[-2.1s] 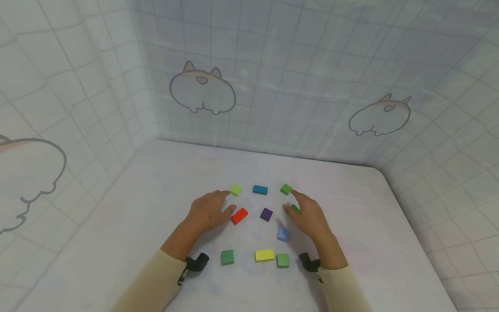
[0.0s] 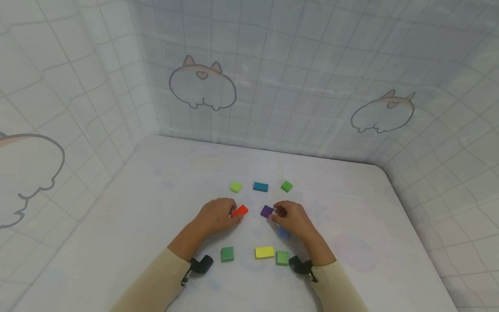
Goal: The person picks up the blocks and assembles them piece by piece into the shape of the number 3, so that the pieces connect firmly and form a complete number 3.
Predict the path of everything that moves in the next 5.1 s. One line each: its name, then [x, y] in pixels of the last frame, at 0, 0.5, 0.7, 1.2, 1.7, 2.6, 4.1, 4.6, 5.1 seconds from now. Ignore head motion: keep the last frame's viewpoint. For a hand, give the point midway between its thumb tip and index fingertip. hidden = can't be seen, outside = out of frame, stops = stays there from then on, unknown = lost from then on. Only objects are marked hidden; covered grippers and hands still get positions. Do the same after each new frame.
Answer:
red rectangular block: [240, 211] [240, 212] [242, 212] [243, 212] [245, 212] [247, 211] [251, 211] stops
left hand: [231, 217] [230, 218] [231, 218] [233, 217] [236, 215] [238, 213] [241, 213] stops

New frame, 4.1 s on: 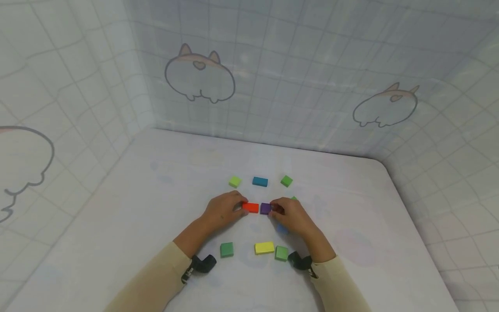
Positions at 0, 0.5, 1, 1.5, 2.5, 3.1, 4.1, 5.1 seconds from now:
right hand: [263, 211] [261, 212] [261, 212] [261, 212] [267, 206] [280, 201] [289, 207] [284, 205]

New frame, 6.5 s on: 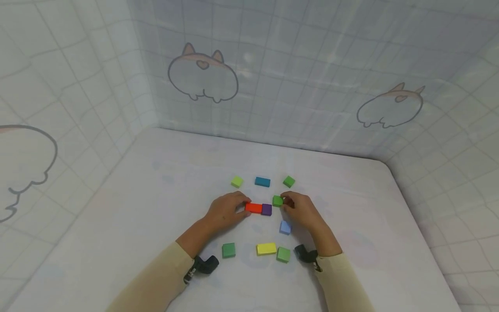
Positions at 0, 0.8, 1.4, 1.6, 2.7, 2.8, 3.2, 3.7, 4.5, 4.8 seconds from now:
right hand: [274, 203] [271, 204] [271, 204] [270, 204] [270, 203] [270, 203] [269, 204] [270, 204] [277, 203] [281, 215]

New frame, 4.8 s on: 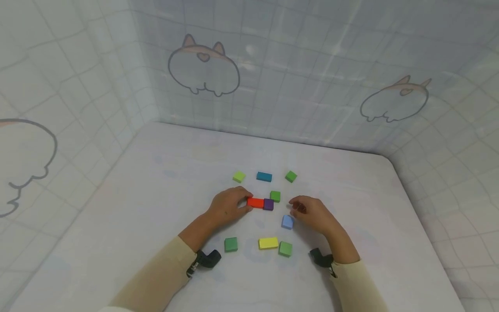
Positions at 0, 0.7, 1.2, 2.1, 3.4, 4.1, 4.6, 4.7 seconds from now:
light blue square block: [288, 222] [287, 221] [282, 219] [280, 218] [275, 216] stops
right hand: [283, 211] [282, 225] [278, 223] [277, 222] [272, 219] stops

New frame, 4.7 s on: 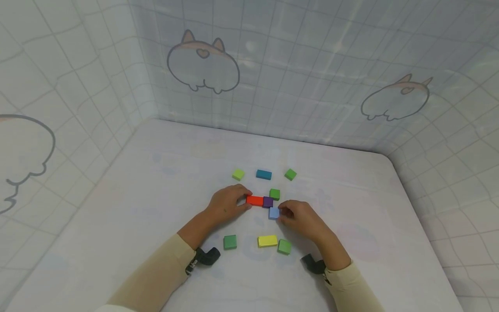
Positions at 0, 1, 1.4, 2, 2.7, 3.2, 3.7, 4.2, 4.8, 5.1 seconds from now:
light green square block: [285, 246] [285, 246] [285, 246] [283, 246] [285, 237] [282, 231] [280, 229] [279, 229] [275, 228] [274, 227]
right hand: [271, 217] [272, 216] [273, 223] [278, 245] [281, 241] [278, 237] [277, 234] [277, 234] [272, 234] [271, 233]

